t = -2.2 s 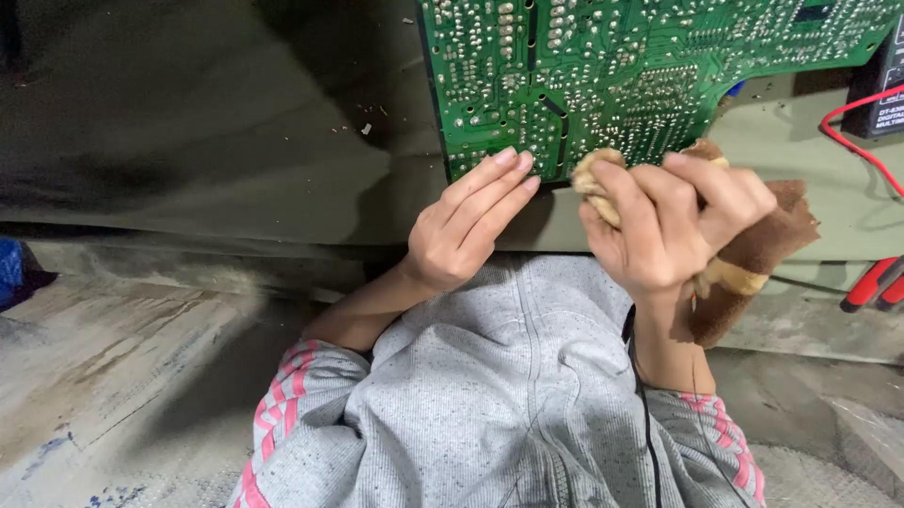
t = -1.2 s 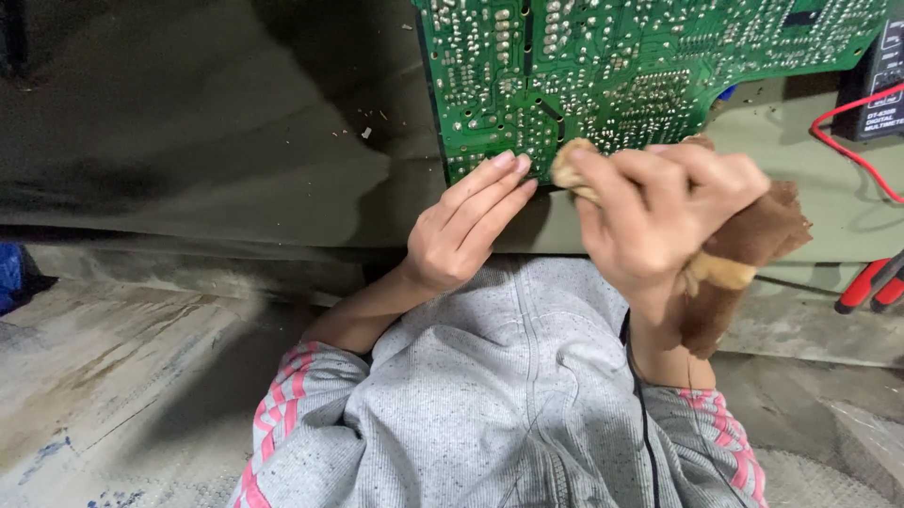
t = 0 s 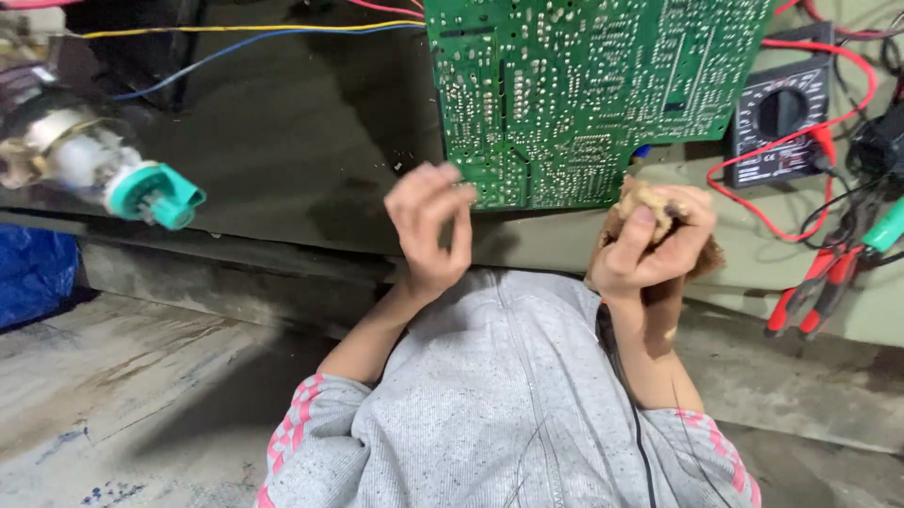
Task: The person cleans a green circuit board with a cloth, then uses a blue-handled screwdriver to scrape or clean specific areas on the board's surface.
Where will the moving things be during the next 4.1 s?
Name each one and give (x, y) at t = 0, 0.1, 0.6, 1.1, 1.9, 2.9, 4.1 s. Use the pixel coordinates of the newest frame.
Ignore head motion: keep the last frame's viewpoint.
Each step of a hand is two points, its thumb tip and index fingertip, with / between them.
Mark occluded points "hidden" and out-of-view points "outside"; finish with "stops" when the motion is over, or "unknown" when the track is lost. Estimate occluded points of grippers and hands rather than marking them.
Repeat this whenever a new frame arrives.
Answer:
green circuit board: (586, 73) (586, 73) (607, 57) (598, 37) (569, 58) (590, 49) (578, 66)
brown and cream cloth: (657, 233) (658, 237) (686, 252) (667, 246) (647, 262) (685, 237) (687, 160)
left hand: (467, 199)/(475, 188) (455, 174)/(426, 130) (472, 126)/(442, 88) (464, 120)/(427, 81) (457, 129)/(415, 71) (455, 127)/(414, 71) (434, 133)/(419, 82)
right hand: (652, 197)/(659, 201) (643, 198)/(656, 199) (641, 195)/(647, 194) (596, 195)/(607, 194) (634, 187)/(629, 187) (689, 122)/(747, 76) (721, 133)/(723, 117)

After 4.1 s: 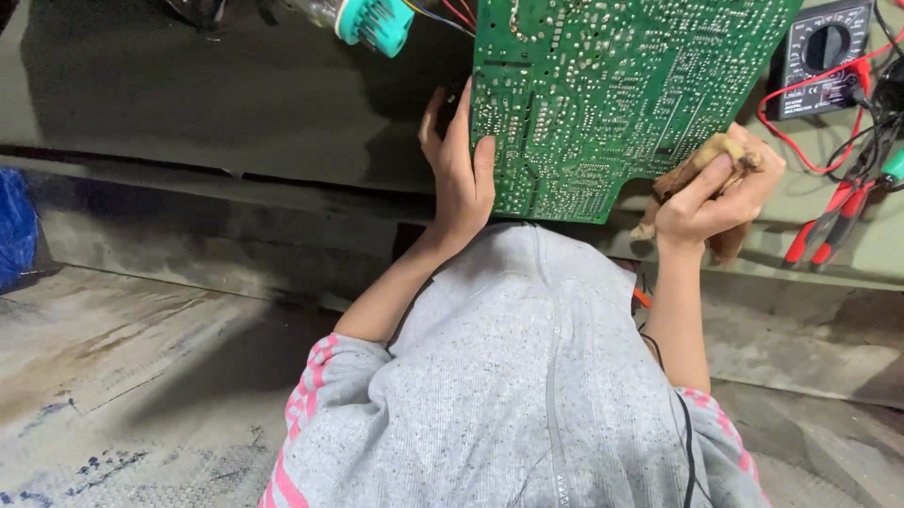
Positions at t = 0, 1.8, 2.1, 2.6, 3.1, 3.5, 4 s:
brown and cream cloth: (702, 176) (717, 155) (699, 166) (677, 177) (644, 193) (642, 189) (666, 159)
left hand: (484, 136)/(472, 89) (474, 136)/(463, 92) (475, 148)/(461, 116) (570, 207)/(561, 199) (535, 204)/(524, 206) (549, 209)/(544, 190) (499, 157)/(498, 145)
right hand: (733, 159)/(733, 143) (661, 167)/(667, 172) (610, 185)/(628, 189) (590, 186)/(632, 165) (581, 216)/(609, 184) (594, 239)/(617, 223) (572, 162)/(589, 145)

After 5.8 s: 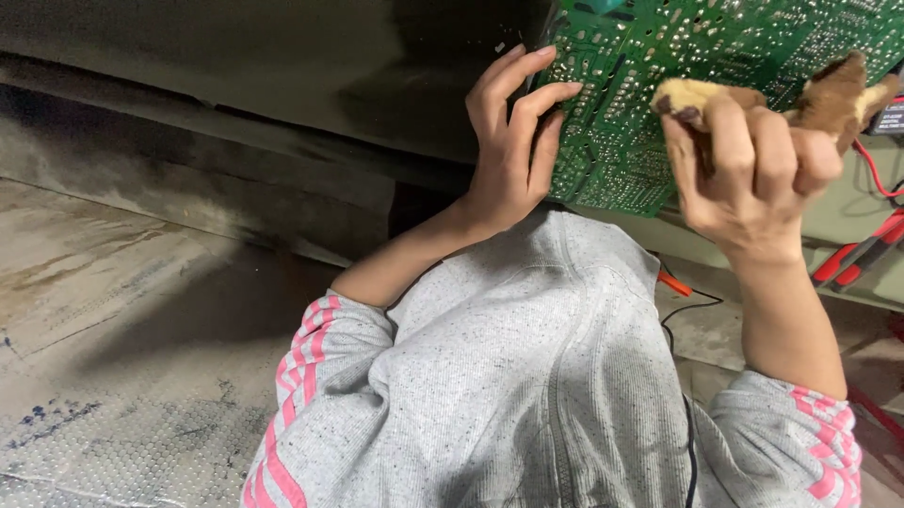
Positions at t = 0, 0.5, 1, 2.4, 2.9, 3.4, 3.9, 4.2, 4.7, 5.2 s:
brown and cream cloth: (791, 113) (780, 117) (770, 133) (779, 107) (791, 97) (789, 90) (796, 93) (791, 108) (796, 100) (786, 109)
right hand: (663, 113)/(690, 106) (637, 117)/(674, 109) (639, 138)/(656, 126) (650, 113)/(671, 96) (652, 108)/(678, 95) (641, 94)/(682, 79) (716, 97)/(679, 68) (702, 120)/(676, 80) (668, 80)/(642, 97) (646, 110)/(639, 112)

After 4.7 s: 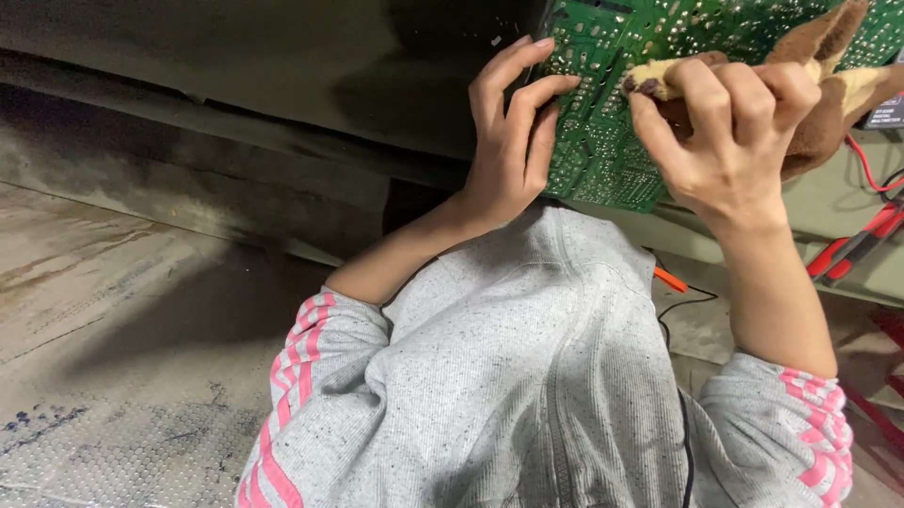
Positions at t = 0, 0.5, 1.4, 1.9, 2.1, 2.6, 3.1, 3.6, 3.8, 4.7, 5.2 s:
brown and cream cloth: (791, 92) (781, 100) (796, 74) (798, 85) (785, 95) (803, 73) (807, 66) (791, 97) (801, 92) (812, 125) (871, 115)
right hand: (663, 72)/(637, 90) (642, 103)/(635, 105) (648, 69)/(642, 85) (664, 74)/(659, 101) (663, 98)/(669, 107) (678, 85)/(667, 69) (718, 80)/(702, 65) (667, 73)/(702, 72) (699, 63)/(700, 70) (699, 127)/(671, 77) (795, 136)/(824, 115)

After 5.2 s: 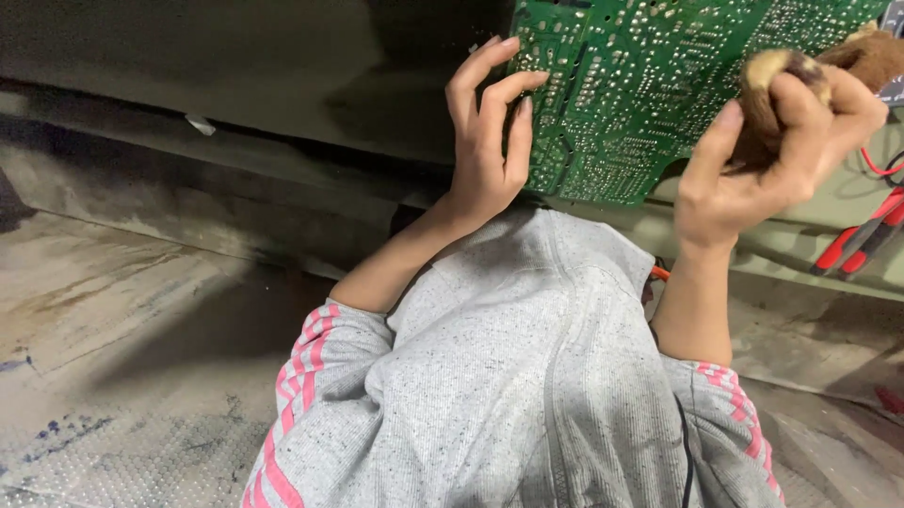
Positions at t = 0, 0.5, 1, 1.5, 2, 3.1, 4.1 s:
green circuit board: (671, 63) (671, 63) (671, 63) (671, 63) (671, 63) (661, 47) (662, 46)
brown and cream cloth: (805, 87) (819, 208) (720, 172) (705, 165) (700, 168) (679, 158) (658, 162)
left hand: (524, 102)/(541, 77) (522, 100)/(538, 76) (524, 96)/(540, 73) (523, 97)/(535, 75) (520, 100)/(533, 77) (492, 104)/(474, 43) (483, 110)/(471, 48)
right hand: (737, 114)/(762, 91) (798, 207)/(816, 194) (597, 148)/(602, 147) (594, 108)/(595, 114) (587, 102)/(596, 126) (567, 58)/(570, 81) (535, 71)/(524, 64)

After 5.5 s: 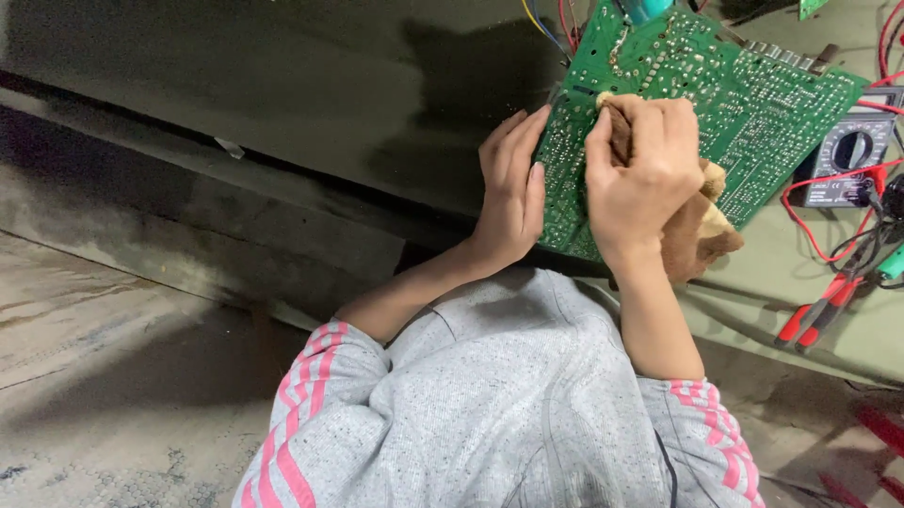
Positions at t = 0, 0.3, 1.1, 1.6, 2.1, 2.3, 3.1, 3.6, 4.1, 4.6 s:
brown and cream cloth: (689, 214) (696, 213) hidden hidden hidden outside outside outside outside hidden
teal-handled soldering iron: (893, 264) (893, 264) (893, 264) (893, 264) (893, 264) outside outside outside outside outside
left hand: (536, 165)/(543, 116) (538, 167)/(546, 116) (588, 178)/(579, 124) (597, 181)/(599, 132) (594, 181)/(591, 135) (597, 179)/(595, 134) (586, 173)/(587, 131) (595, 175)/(595, 135) (597, 177)/(593, 133) (582, 157)/(578, 102)

